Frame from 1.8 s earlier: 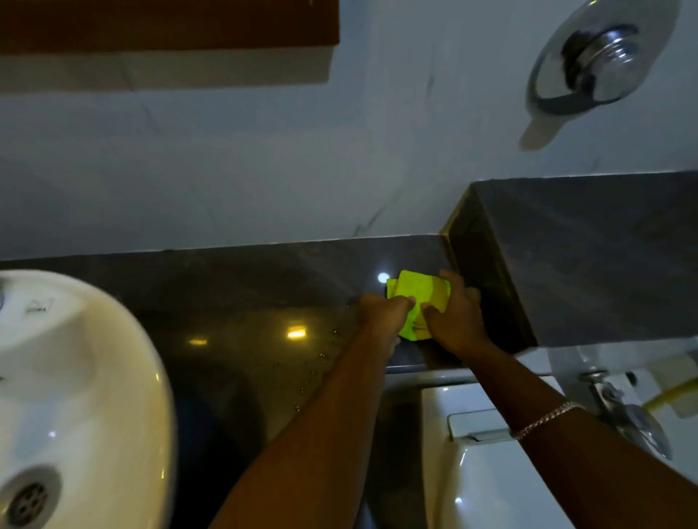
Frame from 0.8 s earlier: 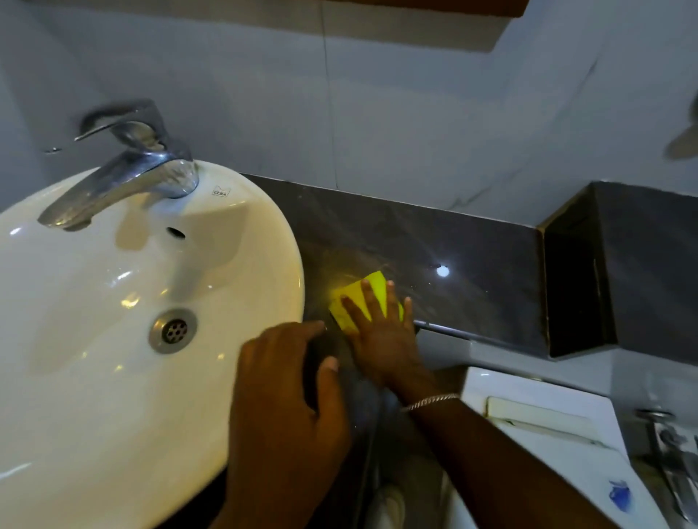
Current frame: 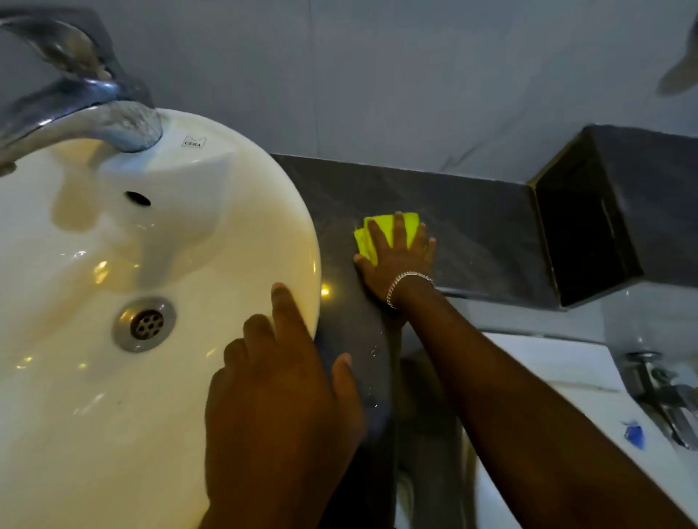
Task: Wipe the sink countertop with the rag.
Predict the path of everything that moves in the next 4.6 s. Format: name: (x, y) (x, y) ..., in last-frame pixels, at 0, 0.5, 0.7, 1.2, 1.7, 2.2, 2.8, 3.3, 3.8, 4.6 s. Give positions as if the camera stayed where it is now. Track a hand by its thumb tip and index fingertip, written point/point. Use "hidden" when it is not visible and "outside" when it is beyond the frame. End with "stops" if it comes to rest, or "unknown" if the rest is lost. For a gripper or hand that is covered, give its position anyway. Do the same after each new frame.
yellow-green rag: (388, 239) (360, 274) (345, 327) (362, 368) (355, 378) (332, 404) (302, 511) outside outside outside
left hand: (366, 348)/(281, 269) (357, 369)/(307, 261) (355, 364)/(308, 260) outside/(263, 393) (266, 513)/(235, 400) outside/(167, 476) outside/(124, 519) outside outside outside
right hand: (359, 256)/(373, 221) (314, 304)/(328, 260) (309, 363)/(318, 311) (348, 402)/(342, 355) (327, 411)/(336, 358) (290, 434)/(307, 382) outside/(285, 492) outside/(314, 505) outside/(307, 498) outside/(149, 517)

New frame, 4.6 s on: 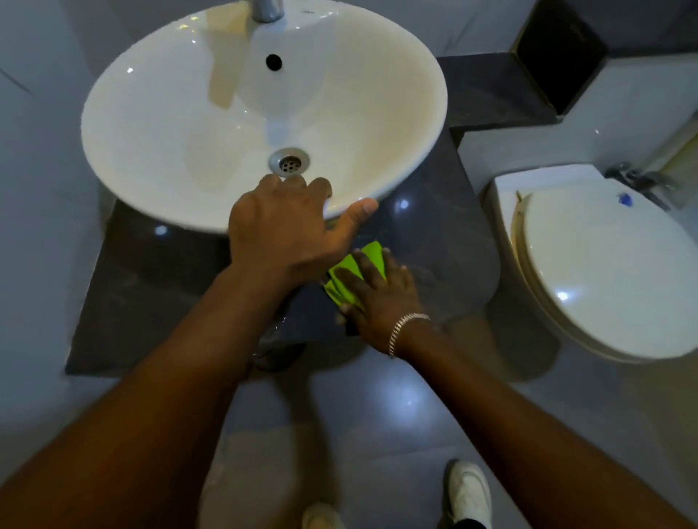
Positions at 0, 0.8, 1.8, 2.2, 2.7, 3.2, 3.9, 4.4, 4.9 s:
yellow-green rag: (356, 276) (444, 273) (220, 302) (367, 303) (325, 313) (328, 304) (349, 209) (428, 152) (317, 223)
left hand: (370, 206)/(322, 201) (363, 199)/(321, 188) (256, 194)/(238, 200) (252, 198)/(229, 206) (247, 189)/(227, 200) (238, 188)/(220, 212) (276, 195)/(255, 206) (286, 196)/(259, 213) (231, 198)/(218, 212)
right hand: (344, 303)/(342, 265) (420, 290)/(434, 258) (187, 338)/(182, 303) (360, 333)/(349, 301) (287, 330)/(298, 299) (324, 327)/(306, 310) (370, 103)/(334, 146) (444, 44)/(400, 95) (416, 108)/(323, 160)

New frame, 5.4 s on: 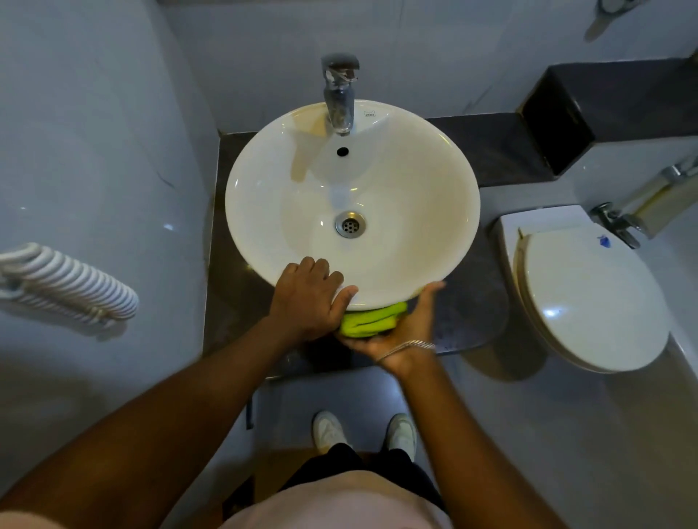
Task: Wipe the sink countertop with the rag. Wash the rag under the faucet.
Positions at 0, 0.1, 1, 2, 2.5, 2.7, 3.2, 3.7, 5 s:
yellow-green rag: (372, 321) (345, 326) (358, 188) (343, 198) (365, 190) (369, 173) (381, 166) (387, 157) (358, 153)
left hand: (350, 286)/(330, 288) (350, 287)/(332, 287) (357, 181)/(366, 166) (319, 172)/(336, 179) (342, 171)/(368, 177) (338, 204)/(341, 156) (376, 179)/(392, 120) (366, 168)/(375, 135) (344, 182)/(348, 170)
right hand: (437, 274)/(365, 274) (400, 282)/(332, 283) (357, 165)/(378, 153) (329, 102)/(331, 58) (341, 196)/(342, 208) (357, 191)/(358, 198) (372, 177)/(369, 193) (382, 183)/(386, 170) (349, 168)/(356, 148)

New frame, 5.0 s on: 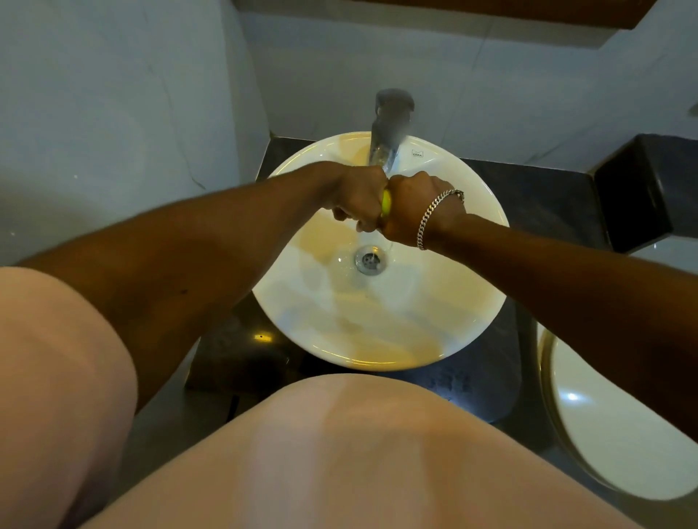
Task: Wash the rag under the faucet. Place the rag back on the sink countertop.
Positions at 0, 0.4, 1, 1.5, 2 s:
yellow-green rag: (386, 204) (398, 201) (455, 219) (635, 189) (593, 217)
left hand: (365, 231)/(371, 221) (399, 209)/(376, 187) (458, 205)/(440, 187) (638, 149)/(633, 164) (625, 190)/(587, 194)
right hand: (373, 218)/(387, 196) (370, 235)/(412, 205) (451, 228)/(454, 216) (616, 205)/(621, 191) (585, 224)/(594, 226)

